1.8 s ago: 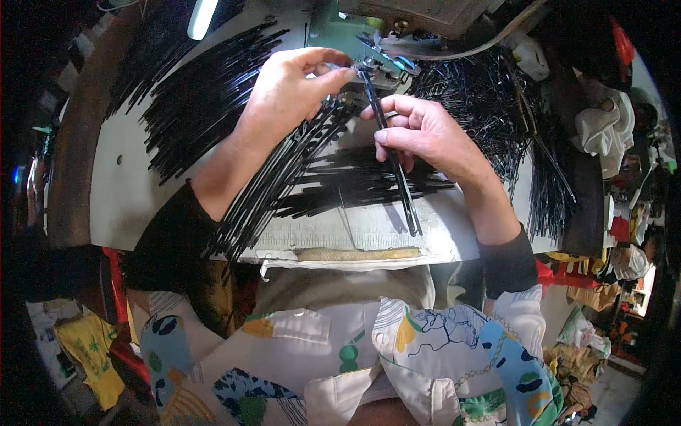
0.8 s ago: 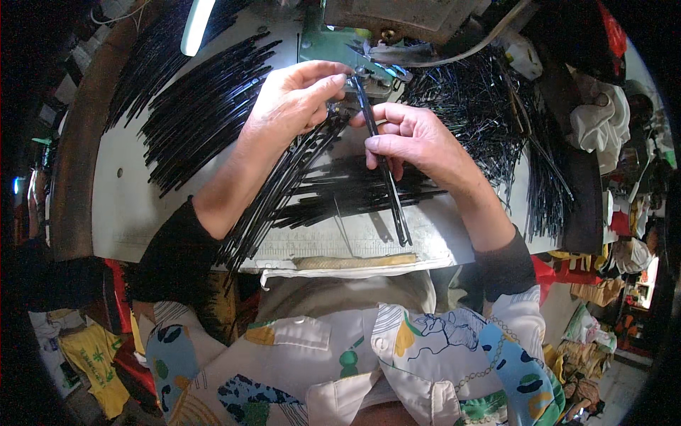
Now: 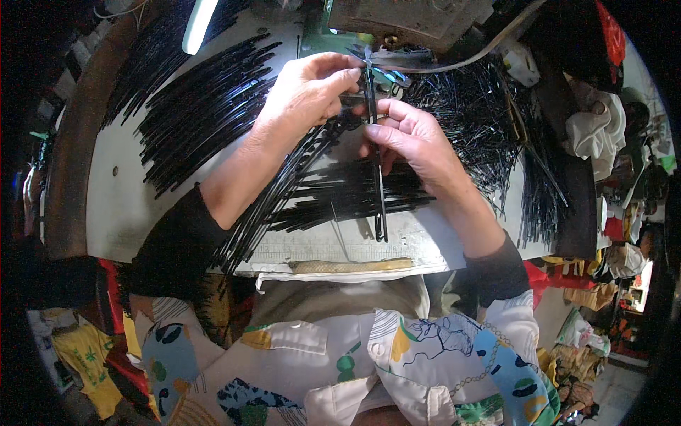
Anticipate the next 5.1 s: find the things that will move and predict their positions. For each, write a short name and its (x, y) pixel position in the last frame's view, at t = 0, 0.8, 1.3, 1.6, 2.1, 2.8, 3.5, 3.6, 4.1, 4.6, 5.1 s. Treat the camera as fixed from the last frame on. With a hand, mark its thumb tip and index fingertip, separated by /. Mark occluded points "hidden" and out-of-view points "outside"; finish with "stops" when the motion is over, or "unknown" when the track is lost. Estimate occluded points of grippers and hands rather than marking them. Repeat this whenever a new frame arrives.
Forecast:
folding black umbrella rib assembly: (377, 158) (386, 164) (386, 166) (384, 164) (383, 162) (389, 161) (422, 173) (465, 196) (544, 195) (547, 190) hidden
left hand: (360, 73)/(358, 69) (357, 77)/(356, 88) (363, 83)/(358, 99) (363, 78)/(353, 103) (365, 74)/(355, 98) (363, 74)/(353, 99) (358, 76)/(350, 91) (368, 87)/(361, 101) (349, 105)/(346, 115) (364, 145)/(358, 141) (340, 234)/(331, 219)
right hand: (368, 127)/(357, 115) (376, 113)/(370, 113) (371, 111)/(365, 112) (369, 107)/(363, 108) (368, 103)/(360, 108) (373, 97)/(364, 101) (397, 156)/(380, 163) (435, 163)/(413, 161) (539, 171)/(547, 159) (545, 154)/(555, 144) (457, 156)/(454, 144)

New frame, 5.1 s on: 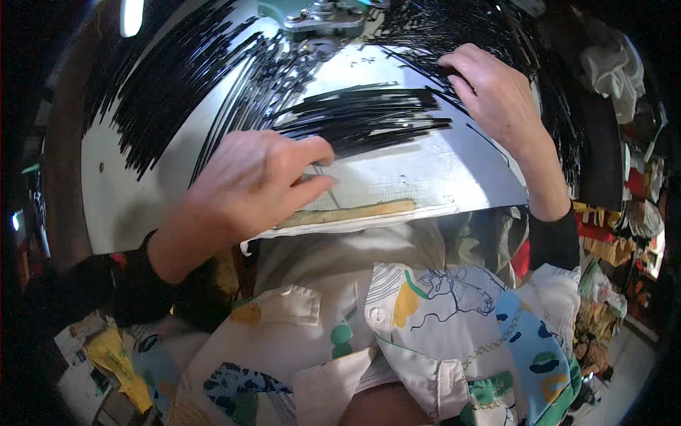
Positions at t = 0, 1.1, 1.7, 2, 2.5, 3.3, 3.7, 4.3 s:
short black metal strut: hidden hidden (311, 78) (312, 77) (284, 81) (292, 51) (281, 55) (316, 59)
thin black hooked wire: hidden hidden hidden hidden hidden (441, 89) (454, 95) (377, 71)
thin bent metal wire: (329, 190) (302, 188) stops
left hand: (323, 180)/(311, 165) (294, 107)/(287, 96) (277, 86)/(293, 83) (268, 82)/(294, 84) (275, 70)/(281, 70) (294, 41)/(302, 55) (289, 40)/(309, 47) (331, 49)/(337, 54)
right hand: (459, 79)/(452, 65) (468, 36)/(467, 27) (482, 81)/(477, 78) (473, 96)/(473, 88) (469, 90)/(470, 85) (466, 95)/(470, 96) (452, 87)/(453, 85) (387, 84)/(390, 78)

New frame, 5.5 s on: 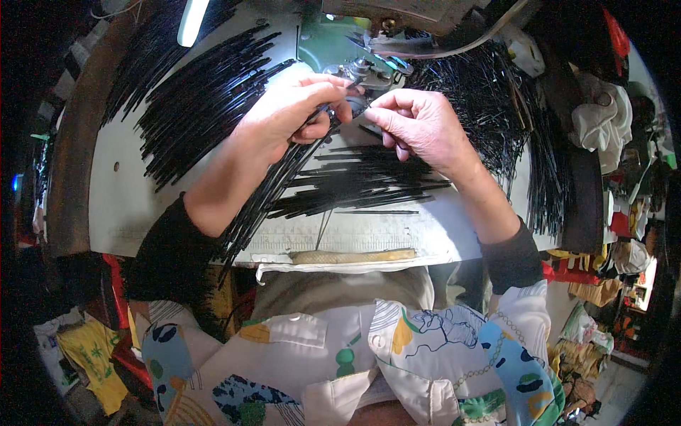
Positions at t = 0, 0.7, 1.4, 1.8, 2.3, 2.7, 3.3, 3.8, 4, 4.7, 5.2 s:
short black metal strut: (325, 104) (335, 83) (329, 77) (325, 80) (333, 78) (333, 79) (379, 100) (414, 119) (420, 133) (424, 141) (373, 148)
thin black hooked wire: (367, 104) (371, 78) (369, 77) (366, 79) (372, 76) (372, 77) hidden hidden hidden hidden (366, 104)
long black umbrella ribs: hidden hidden hidden hidden hidden hidden hidden hidden hidden (269, 89) (274, 141)
left hand: (344, 89)/(355, 91) (353, 65)/(358, 82) (349, 60)/(354, 76) (352, 65)/(354, 82) (353, 62)/(355, 78) (352, 62)/(356, 79) (382, 83)/(382, 105) (280, 113)/(275, 102) (265, 115)/(256, 108) (265, 102)/(252, 98) (340, 83)/(332, 81)
right hand: (371, 114)/(371, 123) (378, 82)/(375, 91) (375, 79)/(372, 90) (376, 84)/(374, 94) (376, 80)/(375, 91) (378, 81)/(375, 91) (439, 64)/(423, 62) (429, 67)/(409, 70) (420, 70)/(401, 72) (410, 79)/(387, 84) (364, 111)/(350, 109)

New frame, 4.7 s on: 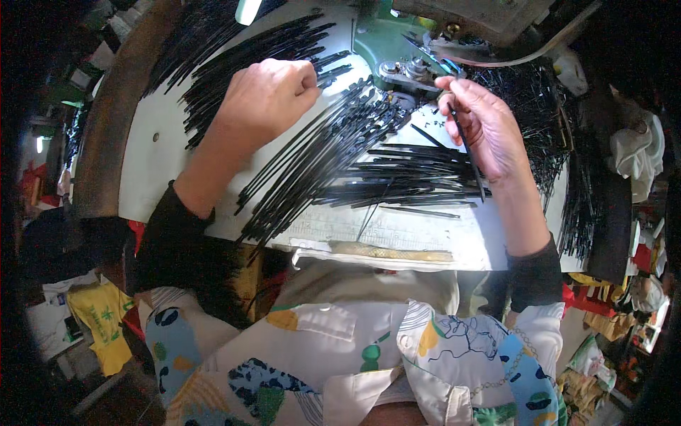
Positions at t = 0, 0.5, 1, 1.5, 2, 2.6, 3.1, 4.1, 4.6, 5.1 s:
short black metal strut: (468, 147) (419, 148) (428, 141) (432, 144) (423, 143) (423, 148) (465, 210) stops
thin black hooked wire: hidden (417, 104) (425, 92) (423, 92) (420, 88) hidden hidden hidden hidden hidden
long black umbrella ribs: (319, 78) (322, 130) (324, 129) (323, 134) (319, 139) (336, 127) (342, 136) (327, 161) stops
large metal pliers: (562, 126) (562, 126) (562, 126) (562, 126) (562, 126) (562, 126) (565, 102) (567, 117) (578, 122) (475, 126)
left hand: (315, 90)/(301, 85) (392, 80)/(384, 77) (408, 72)/(393, 67) (405, 70)/(397, 79) (404, 68)/(400, 76) (404, 71)/(401, 87) (412, 82)/(414, 96) (418, 97)/(416, 113) (416, 99)/(415, 115) (422, 99)/(420, 118)
right hand: (461, 83)/(438, 86) (415, 110)/(400, 106) (424, 98)/(408, 98) (422, 98)/(407, 100) (417, 100)/(399, 96) (414, 112)/(401, 111) (561, 111)/(569, 106) (567, 112)/(567, 105) (598, 153)/(599, 134) (504, 161)/(500, 141)

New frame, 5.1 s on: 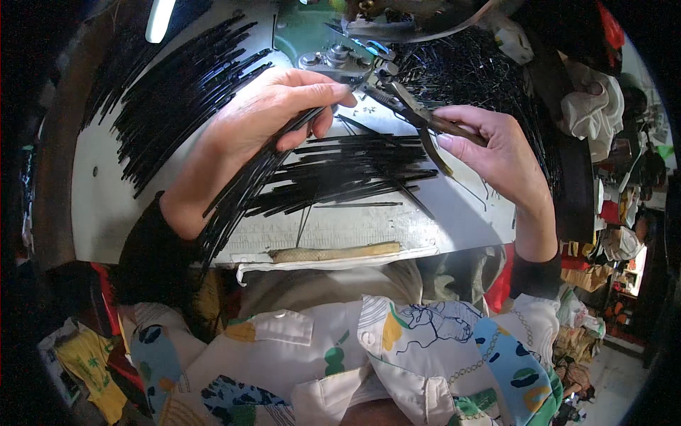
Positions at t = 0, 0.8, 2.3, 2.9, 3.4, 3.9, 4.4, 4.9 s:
long black umbrella ribs: (252, 170) (253, 171) (284, 187) hidden hidden hidden (290, 193) (258, 182)
large metal pliers: (410, 106) (406, 113) (441, 144) (440, 169) (436, 171) (436, 159) (441, 142) (497, 59)
left hand: (345, 87)/(348, 107) (347, 88)/(349, 108) (377, 157)/(377, 140) (371, 193)/(371, 178) (364, 197)/(364, 181) (367, 188)/(362, 175) (371, 169)/(364, 156) (355, 114)/(360, 94)
right hand: (446, 139)/(440, 119) (434, 140)/(427, 119) (473, 166)/(462, 139) (484, 167)/(469, 149) (477, 171)/(472, 157) (471, 162)/(472, 147) (478, 145)/(475, 112) (504, 74)/(512, 62)

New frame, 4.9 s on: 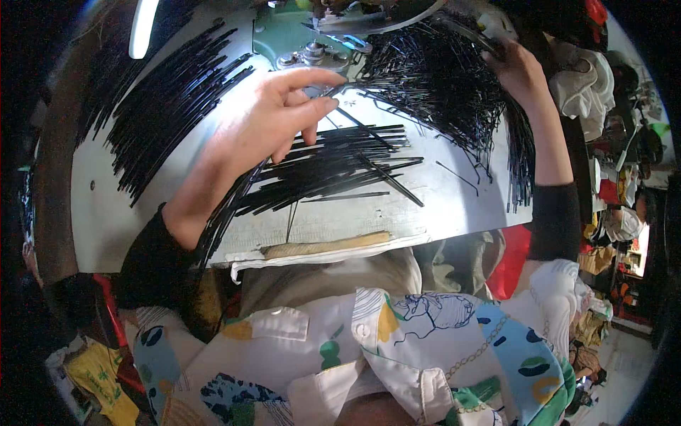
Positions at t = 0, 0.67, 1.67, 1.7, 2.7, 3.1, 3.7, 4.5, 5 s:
long black umbrella ribs: (243, 183) (234, 158) (246, 170) (247, 170) (250, 168) (248, 168) (245, 169) (249, 175) (235, 194)
large metal pliers: (477, 40) (460, 43) stops
small blue-handled snips: (345, 42) (352, 41) (342, 71) (341, 74) (334, 73) (346, 67) (356, 66) (390, 83) (384, 94)
left hand: (333, 107)/(337, 86) (297, 68)/(295, 83) (296, 75)/(308, 69) (297, 75)/(309, 68) (302, 73)/(312, 67) (301, 72)/(314, 64) (298, 75)/(314, 68) (328, 105)/(338, 96) (332, 122)/(345, 115)
right hand: (486, 56)/(493, 43) (373, 58)/(383, 52) (361, 82)/(348, 84) (357, 84)/(345, 86) (348, 79)/(333, 80) (354, 79)/(336, 77) (369, 72)/(348, 74) (398, 92)/(380, 89) (401, 101)/(380, 101)

